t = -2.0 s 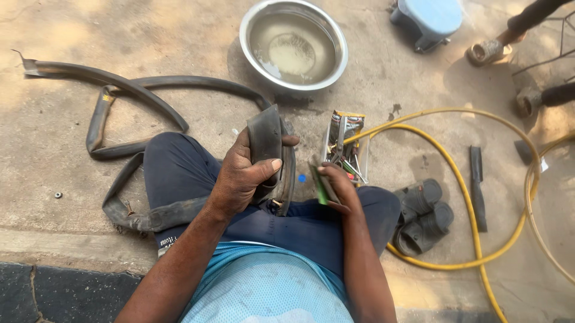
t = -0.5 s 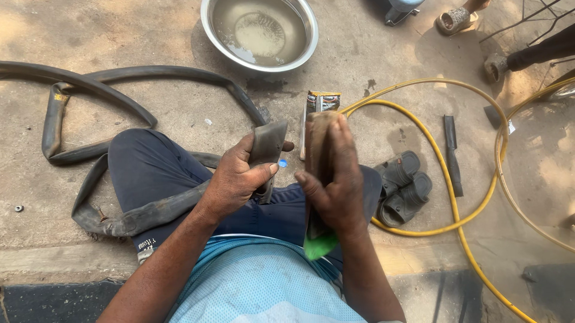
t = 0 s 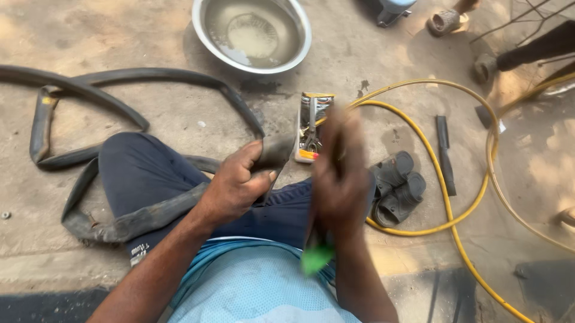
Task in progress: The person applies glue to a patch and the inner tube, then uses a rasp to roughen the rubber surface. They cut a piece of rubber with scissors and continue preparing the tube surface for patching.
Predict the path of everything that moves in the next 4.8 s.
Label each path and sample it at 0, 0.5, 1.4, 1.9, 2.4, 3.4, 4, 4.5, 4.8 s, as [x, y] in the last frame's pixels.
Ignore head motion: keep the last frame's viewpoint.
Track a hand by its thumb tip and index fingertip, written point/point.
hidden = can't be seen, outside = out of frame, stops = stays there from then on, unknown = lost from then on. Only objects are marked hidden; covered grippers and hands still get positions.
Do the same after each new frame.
grey-black bicycle inner tube: [166, 212] [162, 213] [171, 225] [165, 214] [167, 215] [170, 222] [174, 226] [282, 163] [193, 224]
sandpaper-covered rasp block with green end: [325, 188] [286, 208] [295, 193] [307, 138] [330, 119] [350, 153] [345, 149] [347, 157] [340, 162]
left hand: [271, 177]/[282, 155] [272, 173]/[279, 157] [273, 174]/[281, 164] [283, 178]/[284, 174] [284, 186]/[282, 181] [276, 183]/[266, 133] [274, 176]/[254, 140] [265, 170]/[258, 153] [276, 177]/[264, 149]
right hand: [326, 137]/[345, 98] [284, 165]/[307, 122] [288, 158]/[300, 122] [314, 112]/[328, 88] [340, 90]/[354, 73] [379, 133]/[351, 102] [364, 132]/[355, 93] [354, 136]/[351, 97] [344, 141]/[350, 101]

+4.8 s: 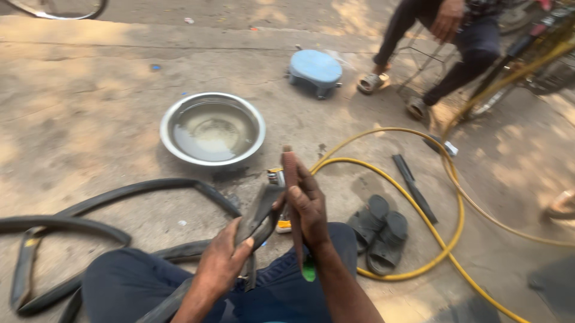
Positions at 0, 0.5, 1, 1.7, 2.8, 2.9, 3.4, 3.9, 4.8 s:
grey-black bicycle inner tube: [175, 301] outside outside [161, 303] [147, 306] [153, 301] [155, 291] [158, 292] [151, 291]
sandpaper-covered rasp block with green end: [296, 211] [300, 213] [283, 209] [292, 190] [288, 214] [282, 231] [278, 238] [261, 258] [260, 255]
left hand: [249, 239]/[236, 216] [247, 234]/[243, 226] [253, 250]/[239, 220] [242, 236]/[236, 208] [243, 237]/[245, 217] [246, 235]/[247, 215] [249, 231]/[254, 212] [246, 233]/[250, 225] [250, 235]/[254, 210]
right hand: [291, 193]/[291, 160] [297, 189]/[294, 160] [276, 190]/[275, 155] [291, 178]/[287, 151] [275, 204]/[288, 172] [275, 226]/[288, 192] [273, 203]/[275, 173] [258, 207]/[264, 177] [251, 223]/[256, 190]

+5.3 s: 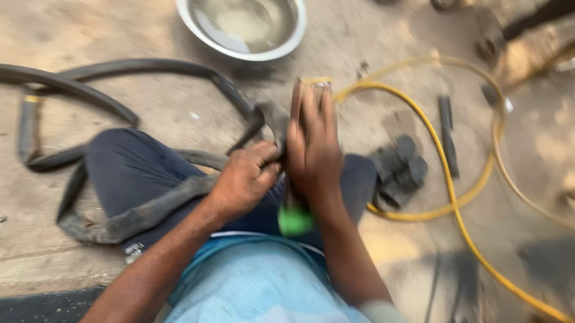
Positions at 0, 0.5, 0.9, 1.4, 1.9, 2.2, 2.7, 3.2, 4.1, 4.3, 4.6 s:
grey-black bicycle inner tube: [162, 205] [143, 197] [153, 205] [156, 202] [273, 154] [157, 216] [159, 210] [165, 204] [166, 200] [160, 200] [170, 207]
sandpaper-covered rasp block with green end: [296, 157] [296, 113] [297, 145] [312, 107] [312, 196] [319, 188] [325, 194] [318, 190] [309, 192] [300, 112] [298, 194]
left hand: [275, 165]/[278, 154] [279, 161]/[280, 152] [278, 160]/[280, 152] [277, 178]/[279, 166] [271, 160]/[278, 135] [272, 175]/[281, 143] [274, 179]/[276, 137] [280, 179]/[284, 143] [275, 171]/[283, 135] [275, 165]/[282, 145] [283, 167]/[290, 154]
right hand: [291, 124]/[303, 90] [306, 86]/[323, 54] [295, 100]/[305, 63] [314, 89]/[330, 56] [316, 153]/[306, 128] [315, 163]/[318, 132] [312, 183]/[333, 144] [323, 149]/[334, 113] [308, 148]/[321, 110] [309, 90]/[329, 64] [297, 148]/[313, 115]

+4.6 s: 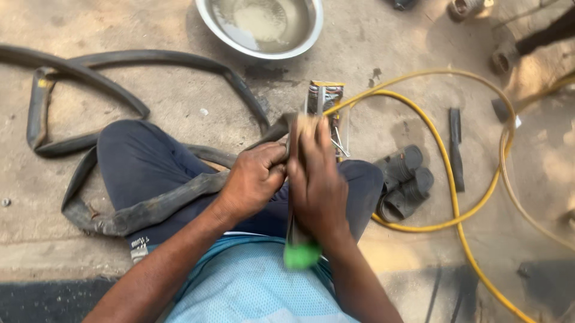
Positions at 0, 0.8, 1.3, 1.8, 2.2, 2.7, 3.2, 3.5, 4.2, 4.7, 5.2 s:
grey-black bicycle inner tube: [164, 205] [146, 207] [140, 209] [143, 209] [134, 209] [172, 194] [159, 209] [148, 209] [207, 174] [193, 183] [188, 186]
sandpaper-covered rasp block with green end: [298, 190] [343, 144] [302, 191] [307, 196] [324, 111] [347, 124] [418, 171] [355, 183] [353, 177] [316, 224] [316, 224]
left hand: [281, 161]/[289, 148] [264, 152]/[267, 143] [266, 168]/[262, 153] [259, 156]/[263, 149] [265, 155]/[257, 163] [268, 165]/[269, 157] [282, 194]/[287, 154] [283, 193]/[286, 143] [203, 144]/[209, 107] [177, 134]/[180, 130] [190, 137]/[179, 126]
right hand: [297, 142]/[314, 107] [348, 109]/[341, 91] [298, 155]/[286, 128] [297, 185]/[311, 147] [323, 62]/[352, 27] [367, 89]/[369, 58] [431, 157]/[393, 130] [359, 165]/[371, 133] [356, 159]/[367, 134] [316, 189]/[326, 167] [286, 132]/[290, 130]

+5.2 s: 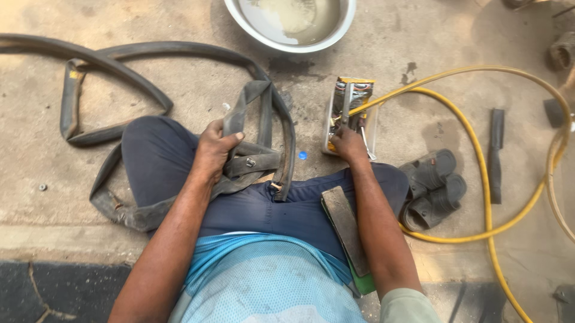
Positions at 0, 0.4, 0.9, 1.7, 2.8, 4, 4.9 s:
grey-black bicycle inner tube: [232, 178] [220, 190] [209, 201] [265, 172] [264, 165] [177, 258] [177, 258]
cut inner tube with yellow lettering: [108, 54] [108, 54] [108, 54] [108, 54] [108, 54] [122, 76] [99, 155]
large metal scissors: [345, 117] [345, 117] [345, 117] [345, 117] [358, 124] stops
left hand: [240, 131]/[231, 118] [250, 137]/[243, 126] [240, 136]/[216, 120] [246, 134]/[230, 115] [241, 145]/[216, 119] [157, 147]/[153, 143] [143, 171]/[120, 166]
right hand: [332, 136]/[336, 134] [341, 133]/[341, 131] [356, 123]/[352, 127] [346, 130]/[345, 123] [344, 130]/[345, 125] [360, 129]/[344, 124] [363, 126]/[345, 123]

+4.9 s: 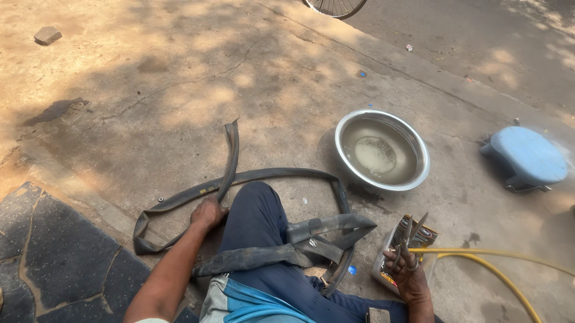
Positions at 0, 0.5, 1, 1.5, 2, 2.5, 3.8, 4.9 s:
cut inner tube with yellow lettering: [202, 189] [187, 199] [184, 206] [209, 192] [234, 178] [230, 185] [236, 183] [243, 168]
large metal scissors: [407, 242] [411, 240] [402, 244] [408, 238] [379, 200] [381, 219] [315, 304] [329, 242]
left hand: [228, 210]/[215, 200] [237, 224]/[240, 198] [236, 189]/[229, 194] [261, 213]/[269, 172] [325, 279]/[332, 236] [343, 224]/[345, 218] [339, 221]/[344, 212] [324, 211]/[331, 201]
right hand: [411, 246]/[395, 240] [416, 238]/[397, 230] [414, 251]/[396, 244] [412, 264]/[393, 242] [359, 221]/[363, 206] [350, 247]/[372, 221] [302, 319]/[294, 305] [311, 292]/[307, 257]

